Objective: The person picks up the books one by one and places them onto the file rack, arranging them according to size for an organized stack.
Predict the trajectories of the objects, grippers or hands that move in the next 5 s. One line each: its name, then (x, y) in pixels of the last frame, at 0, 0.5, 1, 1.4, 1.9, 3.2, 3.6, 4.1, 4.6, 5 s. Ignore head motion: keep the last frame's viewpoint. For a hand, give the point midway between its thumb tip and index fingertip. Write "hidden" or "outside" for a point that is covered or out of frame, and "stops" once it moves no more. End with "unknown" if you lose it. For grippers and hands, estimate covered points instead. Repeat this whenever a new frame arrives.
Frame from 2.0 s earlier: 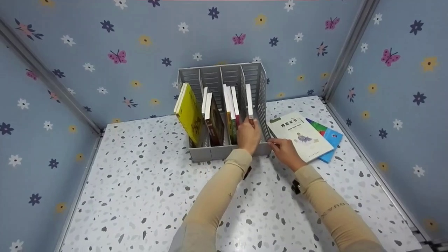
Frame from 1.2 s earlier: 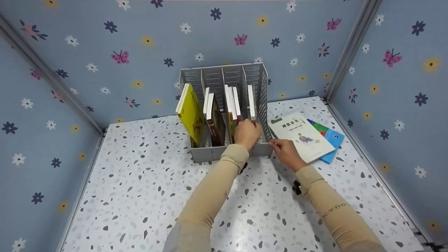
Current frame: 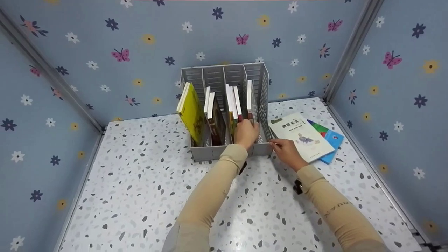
cream book with a seated man on the cover: (302, 137) (302, 137) (299, 139) (298, 139) (299, 139) (300, 139) (300, 137) (302, 135) (304, 130) (300, 128)
left hand: (251, 123) (247, 130) (239, 134) (233, 138) (229, 142) (234, 143) (239, 140) (241, 136) (243, 134) (248, 133)
right hand: (264, 140) (277, 126) (297, 126) (308, 131) (309, 136) (312, 141) (312, 133) (313, 132) stops

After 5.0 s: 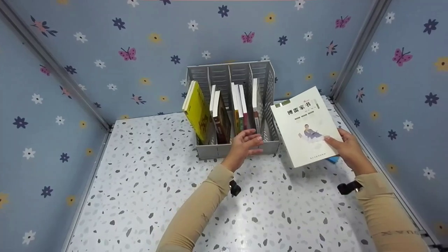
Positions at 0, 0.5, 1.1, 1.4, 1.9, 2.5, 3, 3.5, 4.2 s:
cream book with a seated man on the cover: (306, 127) (298, 126) (290, 126) (286, 126) (282, 132) (280, 133) (279, 130) (277, 127) (264, 119)
left hand: (253, 132) (260, 129) (267, 128) (266, 126) (261, 126) (260, 128) (259, 126) (257, 122) (248, 118)
right hand: (322, 130) (314, 129) (306, 128) (302, 129) (301, 131) (297, 133) (295, 131) (294, 127) (310, 114)

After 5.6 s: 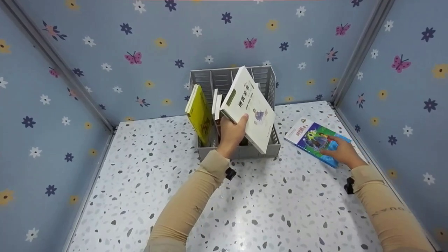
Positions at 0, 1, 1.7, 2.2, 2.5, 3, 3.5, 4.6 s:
cream book with a seated man on the cover: (251, 110) (256, 103) (260, 99) (263, 100) (265, 102) (266, 102) (266, 103) (261, 106)
left hand: (239, 108) (252, 107) (255, 105) (258, 107) (260, 110) (260, 110) (261, 110) (260, 123)
right hand: (319, 141) (317, 151) stops

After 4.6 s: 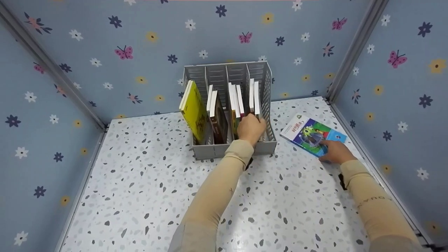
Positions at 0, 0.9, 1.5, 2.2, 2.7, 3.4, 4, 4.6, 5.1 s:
blue, green and white illustrated book: (312, 137) (313, 137) (313, 136) (312, 131) (314, 126) (308, 113) (299, 111) (288, 117) (283, 118)
left hand: (256, 120) (255, 125) (248, 131) (249, 131) (257, 133) (264, 127) (269, 121) (273, 116) (270, 116)
right hand: (313, 147) (313, 149) (315, 146) (321, 136) (324, 131) (323, 122) (313, 121) (302, 125) (296, 126)

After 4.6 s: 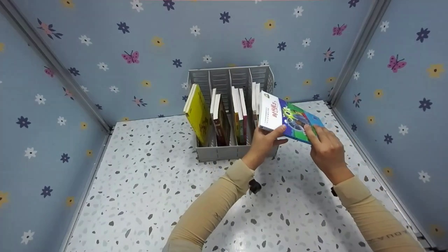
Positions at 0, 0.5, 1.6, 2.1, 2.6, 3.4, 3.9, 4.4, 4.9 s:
blue, green and white illustrated book: (290, 120) (285, 121) (270, 103) (258, 98) (254, 94) (261, 93) (268, 101) (270, 105) (268, 107)
left hand: (275, 118) (273, 118) (258, 107) (250, 102) (248, 98) (255, 101) (261, 108) (265, 114) (262, 116)
right hand: (304, 127) (298, 129) (300, 128) (284, 139) (273, 142) stops

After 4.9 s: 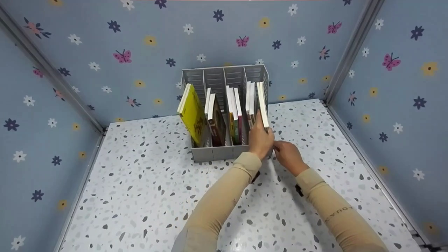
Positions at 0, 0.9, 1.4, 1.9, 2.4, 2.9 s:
left hand: (257, 115) (264, 125) (260, 130) (258, 125) (256, 123) (255, 131)

